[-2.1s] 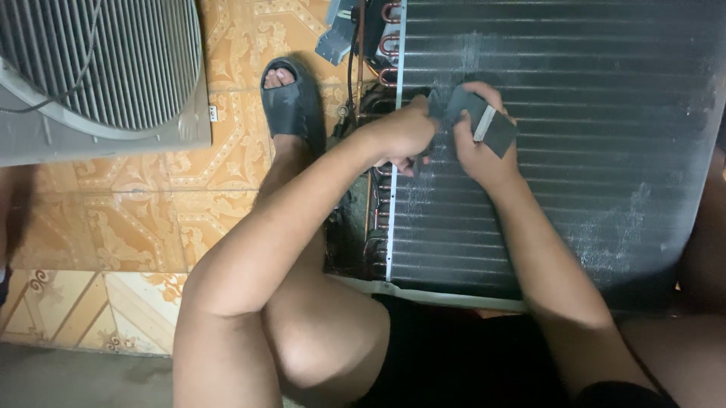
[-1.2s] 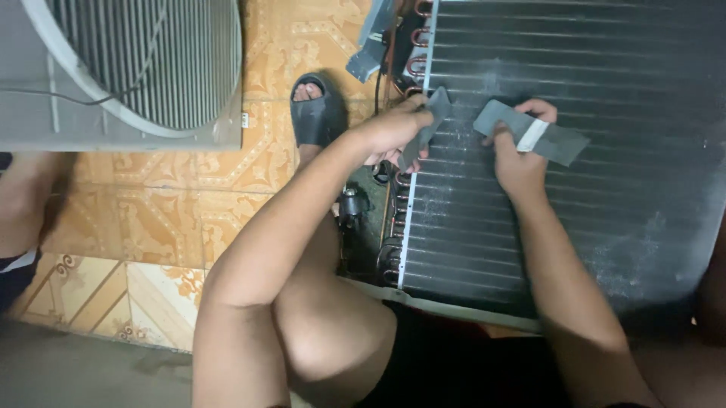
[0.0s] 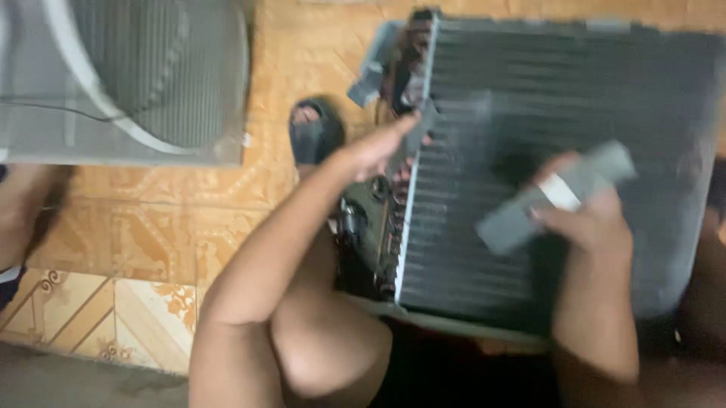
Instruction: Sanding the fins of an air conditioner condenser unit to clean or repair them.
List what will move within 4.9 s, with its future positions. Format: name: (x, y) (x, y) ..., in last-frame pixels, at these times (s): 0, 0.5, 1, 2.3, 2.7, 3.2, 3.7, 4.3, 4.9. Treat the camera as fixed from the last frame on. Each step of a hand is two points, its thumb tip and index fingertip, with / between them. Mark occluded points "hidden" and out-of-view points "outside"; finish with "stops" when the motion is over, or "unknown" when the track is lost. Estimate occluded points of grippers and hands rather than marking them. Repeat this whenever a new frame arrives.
plain gray metal strip: (411, 142) (416, 142) (399, 186) (394, 210) (392, 206) stops
gray metal strip with white band: (556, 196) (520, 175) (537, 158) (525, 205) (528, 201) (518, 215) (521, 218) (519, 220) (507, 235)
left hand: (414, 112)/(429, 145) (421, 119)/(432, 150) (414, 174)/(438, 144) (406, 203)/(430, 214) (406, 200)/(428, 212) (410, 198)/(429, 212) stops
right hand: (543, 211)/(551, 177) (521, 159)/(507, 155) (535, 154)/(564, 129) (547, 222)/(533, 199) (547, 221)/(538, 198) (534, 234)/(525, 211) (536, 235)/(525, 212) (533, 239)/(524, 215) (525, 257)/(511, 232)

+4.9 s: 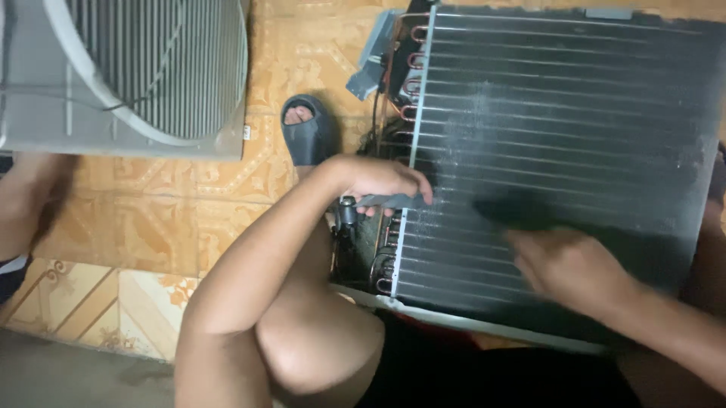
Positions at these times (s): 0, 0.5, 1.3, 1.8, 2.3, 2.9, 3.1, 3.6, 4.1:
plain gray metal strip: (392, 202) (389, 200) (392, 204) (386, 207) (388, 207) (391, 202) (409, 184) (424, 183) (426, 180)
gray metal strip with white band: (506, 232) (494, 250) (494, 251) (490, 257) (490, 252) (489, 243) (510, 240) (518, 245) (518, 242)
left hand: (409, 193)/(427, 206) (412, 192)/(426, 204) (409, 196)/(431, 204) (412, 203)/(429, 206) (415, 201)/(432, 208) (416, 193)/(432, 202) (423, 172)/(445, 159) (423, 178)/(435, 178) (422, 177)/(432, 178)
right hand: (524, 256)/(510, 230) (516, 278)/(493, 248) (515, 277)/(492, 249) (514, 287)/(483, 253) (519, 292)/(489, 259) (520, 284)/(497, 248) (528, 264)/(520, 243) (527, 270)/(509, 237) (534, 262)/(507, 228)

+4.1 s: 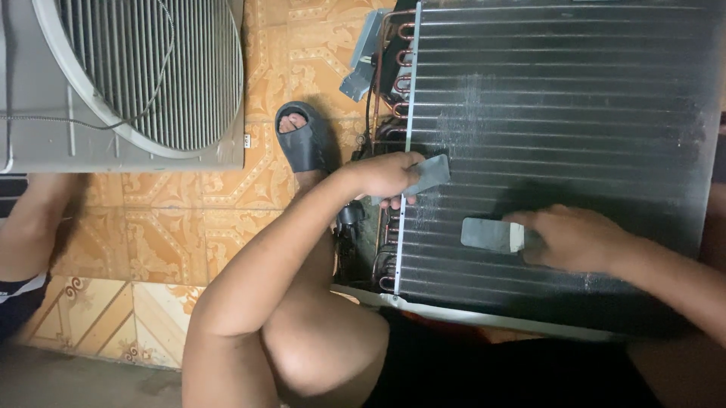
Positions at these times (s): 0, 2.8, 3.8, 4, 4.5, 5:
plain gray metal strip: (417, 179) (397, 137) (407, 161) (403, 171) (422, 168) (446, 163)
gray metal strip with white band: (514, 237) (708, 195) (560, 209) (536, 198) (530, 119) (553, 121)
left hand: (413, 177)/(424, 177) (395, 162)/(407, 133) (397, 171)/(415, 155) (408, 169)/(414, 168) (415, 171)/(436, 128) (424, 182)/(456, 153)
right hand: (530, 257)/(502, 223) (695, 225)/(654, 189) (581, 229)/(567, 225) (560, 209)/(554, 204) (534, 121)/(546, 119) (521, 138)/(532, 142)

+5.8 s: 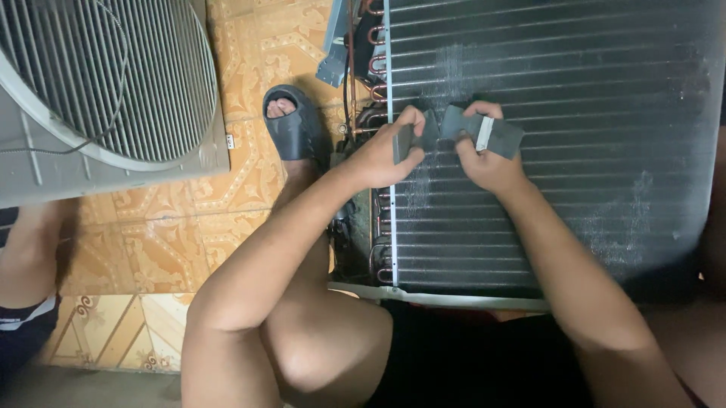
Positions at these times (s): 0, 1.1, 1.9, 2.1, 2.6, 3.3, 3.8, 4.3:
plain gray metal strip: (413, 137) (420, 140) (393, 121) (385, 118) (22, 317) (165, 312) (162, 320) (280, 180)
left hand: (417, 149)/(420, 133) (424, 149)/(429, 132) (397, 130)/(400, 114) (391, 124)/(394, 111) outside (118, 327)/(113, 303) (120, 328)/(105, 314) (279, 156)/(301, 139)

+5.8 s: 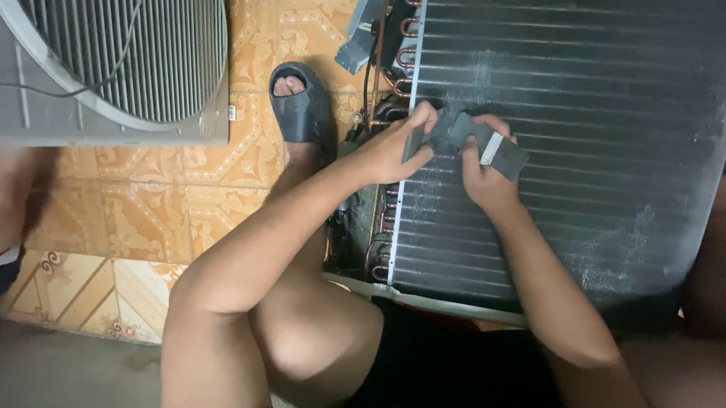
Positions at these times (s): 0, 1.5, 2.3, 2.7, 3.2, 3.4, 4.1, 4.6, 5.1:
plain gray metal strip: (422, 136) (373, 123) outside outside (52, 337) (45, 401) (256, 276) (358, 251) (380, 197)
gray metal strip with white band: (490, 147) (481, 146) (484, 147) (475, 145) (485, 143) (483, 143) (498, 141) stops
left hand: (427, 146)/(430, 129) (405, 145)/(405, 137) outside outside outside outside (273, 334)/(320, 249) (373, 317)/(418, 269) (396, 234)/(424, 201)
right hand: (469, 136)/(472, 118) (457, 143)/(460, 126) (458, 141)/(463, 123) (452, 146)/(457, 125) (461, 138)/(465, 116) (460, 140)/(464, 118) (474, 138)/(478, 119) (469, 134)/(478, 119) (473, 125)/(477, 114)

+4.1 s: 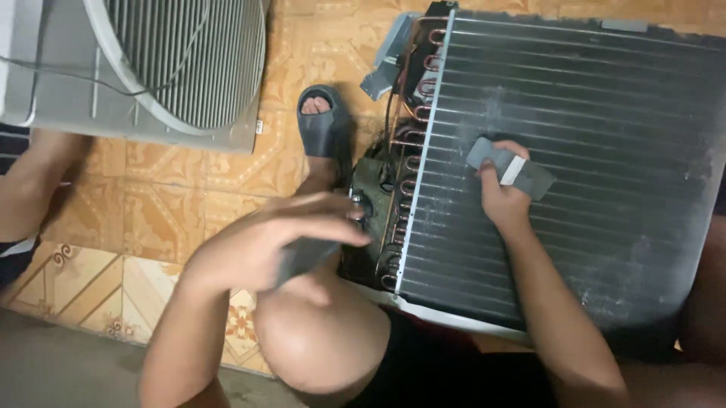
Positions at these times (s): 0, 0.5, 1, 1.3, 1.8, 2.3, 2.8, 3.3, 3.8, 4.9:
plain gray metal strip: (306, 255) (388, 249) (406, 207) (433, 143) (444, 137) (456, 146) (459, 146) (467, 149) (469, 152) (486, 155)
gray metal strip with white band: (512, 170) (512, 170) (516, 166) (549, 157) (533, 158) (527, 158) (523, 158) (524, 156) (525, 156) (568, 150)
left hand: (319, 306)/(361, 239) (400, 307)/(439, 272) (419, 241)/(445, 215) (439, 156)/(458, 141) (452, 143)/(467, 120) (462, 148)/(472, 138) (462, 153)/(470, 142) (473, 171)/(473, 141) (471, 171)/(473, 138) (482, 184)/(465, 166)
right hand: (489, 166)/(494, 149) (485, 162)/(495, 149) (490, 154)/(494, 144) (524, 148)/(529, 131) (509, 153)/(520, 132) (503, 151)/(514, 132) (503, 153)/(511, 133) (503, 153)/(511, 129) (503, 150)/(510, 127) (550, 140)/(540, 150)

